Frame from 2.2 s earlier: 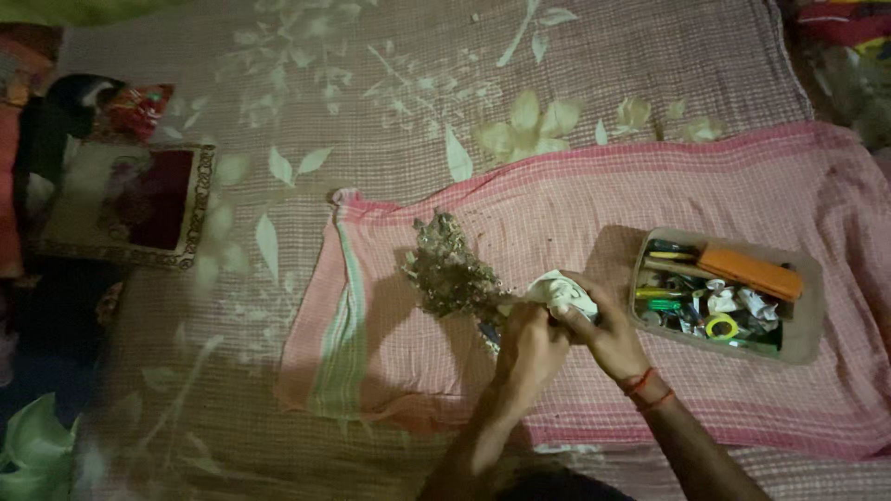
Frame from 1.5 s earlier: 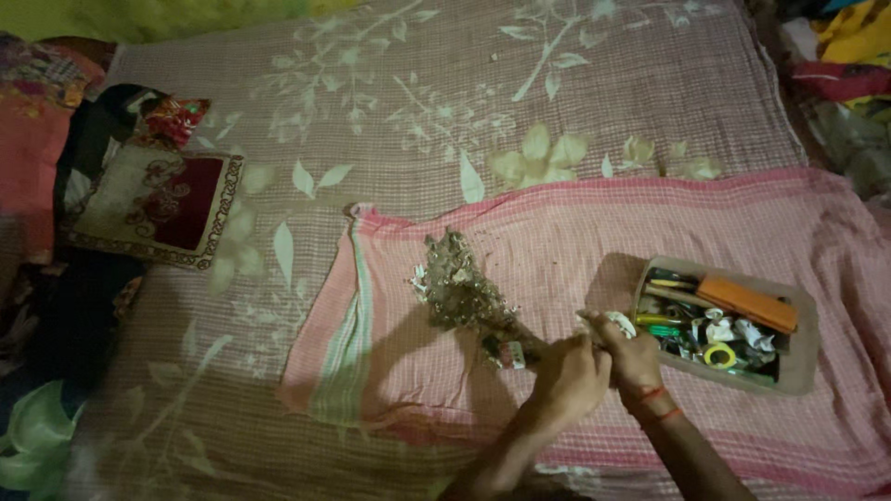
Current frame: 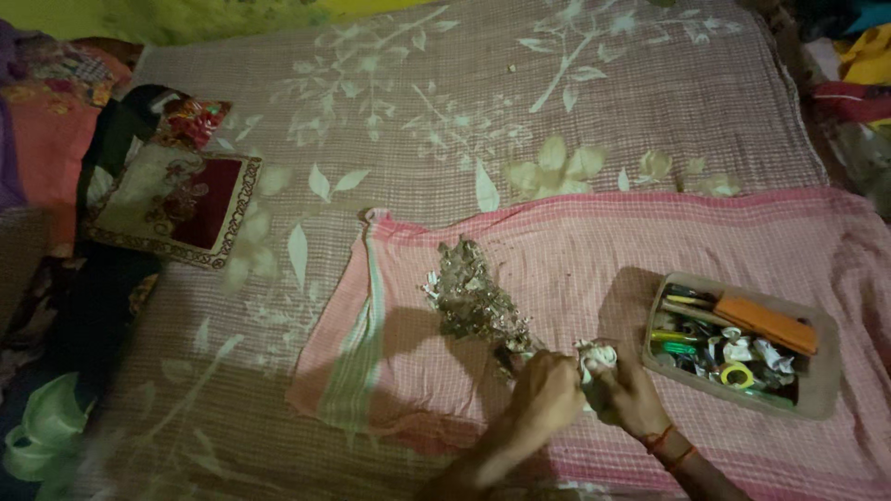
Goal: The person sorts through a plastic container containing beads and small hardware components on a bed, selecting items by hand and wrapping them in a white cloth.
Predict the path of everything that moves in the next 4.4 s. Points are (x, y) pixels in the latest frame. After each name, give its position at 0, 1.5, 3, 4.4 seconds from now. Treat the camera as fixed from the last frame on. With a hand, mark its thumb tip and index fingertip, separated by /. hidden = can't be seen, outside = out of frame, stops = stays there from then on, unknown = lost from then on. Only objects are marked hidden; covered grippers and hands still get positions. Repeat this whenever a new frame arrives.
white cloth: (596, 363) (674, 386) (632, 378) (634, 366)
left hand: (568, 385)/(569, 382) (562, 426)/(551, 427) (535, 318)/(540, 319) (546, 306)/(553, 302)
right hand: (596, 365)/(589, 351) (746, 355)/(724, 346) (667, 367)/(646, 369) (659, 343)/(642, 343)

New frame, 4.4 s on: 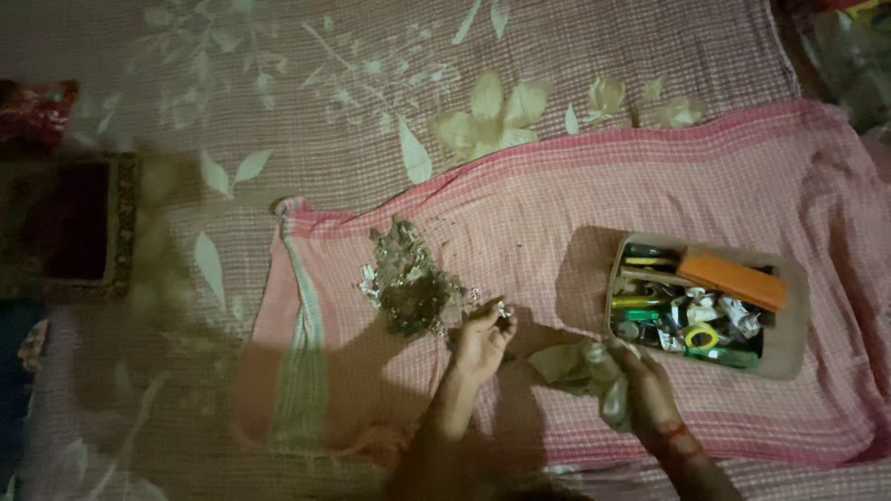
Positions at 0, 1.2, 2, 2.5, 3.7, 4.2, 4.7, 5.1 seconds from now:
white cloth: (594, 374) (526, 373) (603, 367) (728, 409) (635, 397) (574, 373) (576, 382) (581, 380)
bunch of small shiny metal pieces: (501, 315) hidden (513, 392) (600, 324) hidden hidden hidden hidden
left hand: (494, 308)/(501, 303) (471, 359)/(523, 325) (479, 351)/(521, 333) (569, 277)/(626, 265) (382, 314)/(421, 289) (362, 325)/(379, 320) (427, 334)/(426, 335) (431, 347)/(422, 350)
right hand: (619, 346)/(601, 343) (501, 430)/(486, 396) (641, 366)/(605, 340) (814, 423)/(766, 384) (670, 384)/(637, 374) (513, 354)/(518, 352) (510, 368)/(518, 366) (472, 315)/(477, 313)

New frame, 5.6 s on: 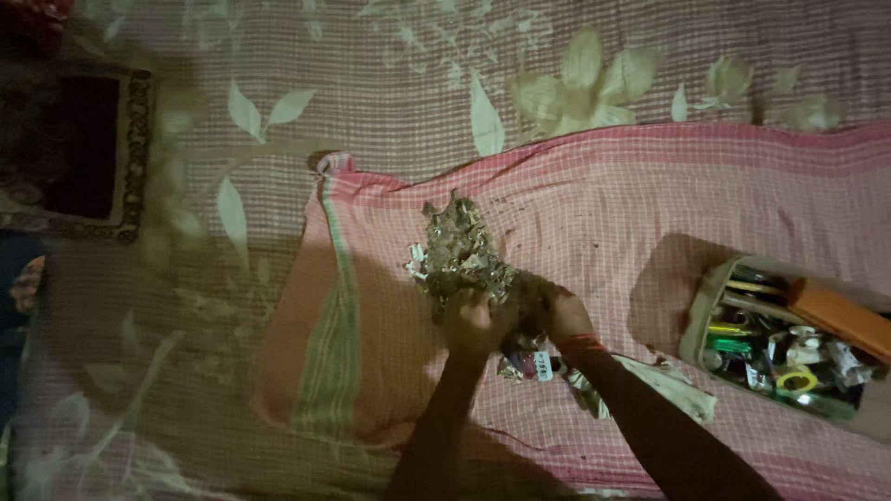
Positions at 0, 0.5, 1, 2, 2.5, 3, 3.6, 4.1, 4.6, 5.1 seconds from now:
left hand: (503, 308)/(488, 299) (504, 300)/(489, 300) (451, 308)/(448, 308) (409, 308)/(415, 308) (446, 319)/(444, 309) (447, 311)/(441, 310) (433, 312)/(436, 327) (459, 311)/(458, 308) (420, 318)/(430, 323) (368, 294)/(410, 283)
right hand: (531, 298)/(532, 287) (549, 319)/(553, 314) (531, 314)/(529, 312) (454, 361)/(449, 345) (470, 386)/(470, 379) (495, 348)/(498, 343) (501, 320)/(508, 320) (528, 329)/(522, 340) (494, 330)/(489, 326) (522, 302)/(516, 305)

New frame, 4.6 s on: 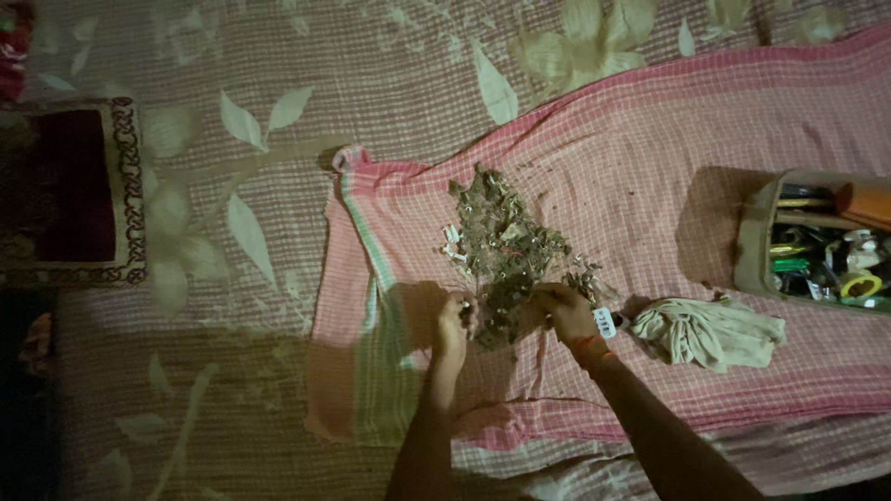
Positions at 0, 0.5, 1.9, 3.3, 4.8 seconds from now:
bunch of small shiny metal pieces: (465, 312) (464, 294) hidden (455, 277) hidden
left hand: (457, 303)/(468, 305) (412, 282)/(453, 261) (509, 270)/(493, 296) (380, 269)/(447, 218) (434, 266)/(441, 284)
right hand: (540, 295)/(533, 294) (567, 258)/(563, 262) (580, 265)/(594, 282) (709, 238)/(639, 201) (518, 311)/(525, 316)

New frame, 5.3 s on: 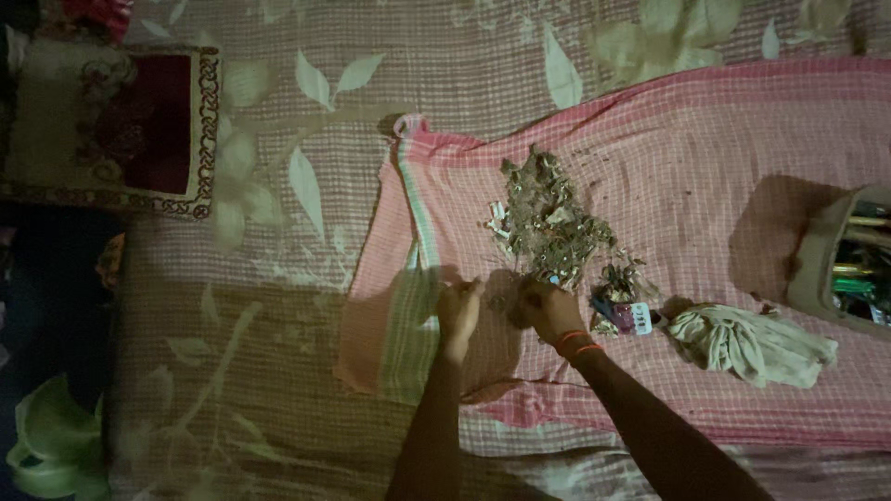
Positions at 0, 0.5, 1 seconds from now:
left hand: (480, 280)/(478, 291) (486, 313)/(484, 289) (490, 306)/(508, 308)
right hand: (523, 304)/(525, 296) (492, 310)/(496, 297) (556, 313)/(548, 309)

